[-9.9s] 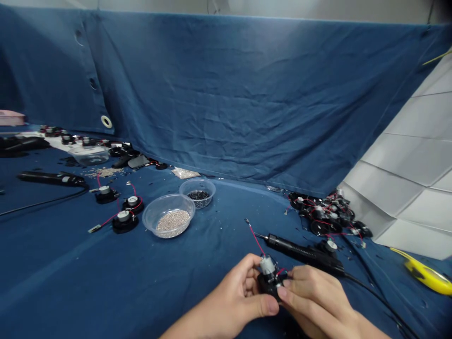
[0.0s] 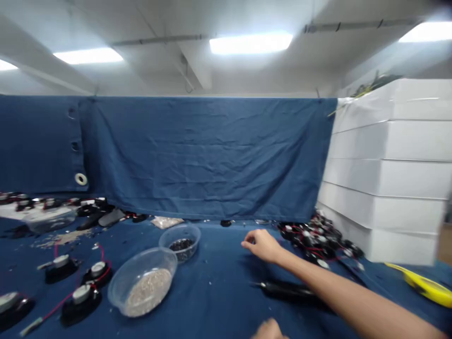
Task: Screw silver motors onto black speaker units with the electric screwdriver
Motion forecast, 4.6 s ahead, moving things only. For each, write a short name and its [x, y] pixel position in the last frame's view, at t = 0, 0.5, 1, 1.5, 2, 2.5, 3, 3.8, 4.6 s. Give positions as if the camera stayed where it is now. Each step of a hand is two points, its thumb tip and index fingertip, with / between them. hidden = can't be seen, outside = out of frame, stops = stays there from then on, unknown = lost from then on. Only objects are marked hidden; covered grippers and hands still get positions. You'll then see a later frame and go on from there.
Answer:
black speaker unit with silver motor: [226, 223] [223, 222] [240, 276] [268, 318] outside outside outside outside outside
right hand: [247, 238]/[248, 236] [221, 224]/[224, 223] [233, 261]/[235, 270] [261, 303]/[261, 295] outside [266, 300]/[258, 294] outside outside outside

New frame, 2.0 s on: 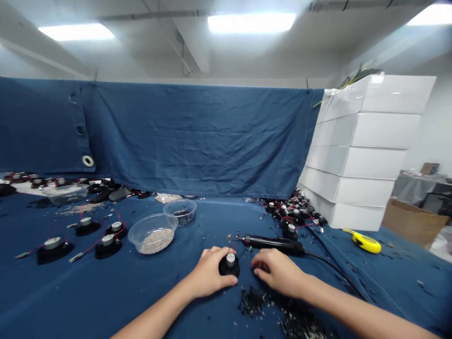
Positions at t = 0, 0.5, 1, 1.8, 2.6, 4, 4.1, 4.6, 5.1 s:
left hand: [234, 285]/[235, 255] [227, 293]/[235, 256] [230, 287]/[231, 257] [231, 293]/[234, 257] [225, 291]/[235, 258] [227, 289]/[236, 260] [226, 289]/[236, 259] [225, 286]/[236, 261] [227, 291]/[236, 258]
right hand: [257, 271]/[252, 271] [239, 243]/[235, 241] [254, 268]/[250, 271] [249, 283]/[248, 291] [240, 278]/[238, 276] [235, 279]/[231, 279] [235, 280]/[230, 279] [234, 285]/[222, 280] [242, 245]/[239, 236]

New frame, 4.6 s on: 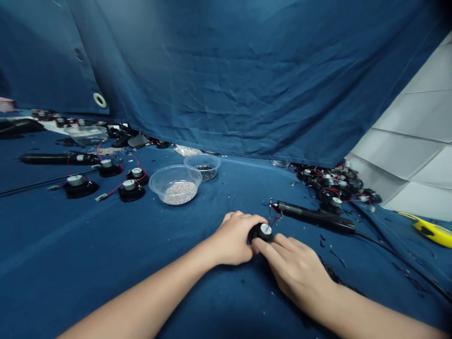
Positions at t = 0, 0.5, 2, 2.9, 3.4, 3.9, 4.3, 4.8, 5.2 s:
black speaker unit with silver motor: [263, 234] [264, 236] [271, 242] [280, 237] [288, 242] [291, 243] [295, 245] [296, 249] [299, 252]
left hand: [256, 249]/[269, 226] [258, 255]/[269, 224] [260, 261]/[278, 231] [284, 255]/[282, 222] [296, 274]/[292, 229] [297, 267]/[292, 230] [303, 273]/[296, 230] [306, 281]/[298, 234] [310, 285]/[303, 236]
right hand: [271, 254]/[255, 246] [282, 212]/[276, 201] [290, 222]/[286, 223] [312, 251]/[297, 248] [305, 256]/[302, 265] [315, 264]/[300, 257] [316, 258]/[310, 267] [313, 267]/[309, 276] [313, 259]/[313, 278]

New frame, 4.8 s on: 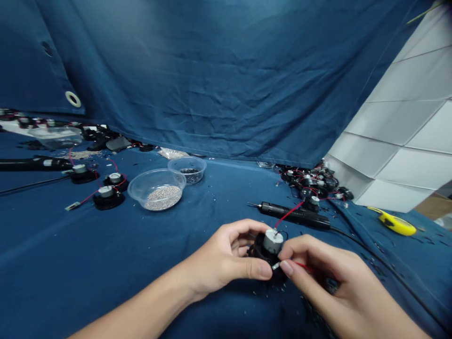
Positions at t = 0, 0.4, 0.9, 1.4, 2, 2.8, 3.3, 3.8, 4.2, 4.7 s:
black speaker unit with silver motor: [270, 250] [273, 253] [272, 253] [276, 258] [279, 261] [280, 263] [283, 264] [280, 260] [270, 258] [265, 257]
left hand: [277, 281]/[274, 235] [280, 284]/[278, 237] [281, 284]/[276, 236] [282, 285]/[278, 240] [283, 287]/[281, 246] [283, 287]/[282, 245] [286, 283]/[284, 245] [282, 270]/[285, 244] [279, 278]/[274, 244] [275, 274]/[270, 243]
right hand: [285, 267]/[282, 275] [284, 259]/[286, 276] [281, 259]/[284, 277] [294, 277]/[283, 277] [305, 273]/[294, 280] [302, 273]/[298, 290] [303, 295]/[296, 288] [303, 283]/[290, 292] [296, 280]/[282, 274] [290, 270]/[278, 274]

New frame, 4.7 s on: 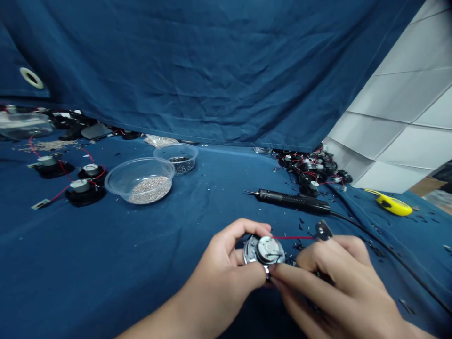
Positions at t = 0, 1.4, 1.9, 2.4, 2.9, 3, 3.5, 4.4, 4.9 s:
black speaker unit with silver motor: [265, 254] [251, 238] [244, 229] [248, 237] [248, 238] [249, 238] [250, 239] [251, 249] [251, 252]
left hand: [277, 276]/[270, 238] [255, 251]/[256, 223] [243, 239]/[247, 215] [251, 250]/[254, 224] [253, 254]/[253, 227] [253, 255]/[254, 227] [253, 257]/[254, 230] [253, 263]/[257, 238] [252, 263]/[256, 240]
right hand: [294, 270]/[280, 275] [302, 252]/[289, 249] [295, 254]/[292, 260] [294, 256]/[290, 261] [298, 261]/[293, 262] [302, 261]/[295, 263] [301, 246]/[302, 254] [268, 265]/[259, 271] [270, 270]/[258, 271]

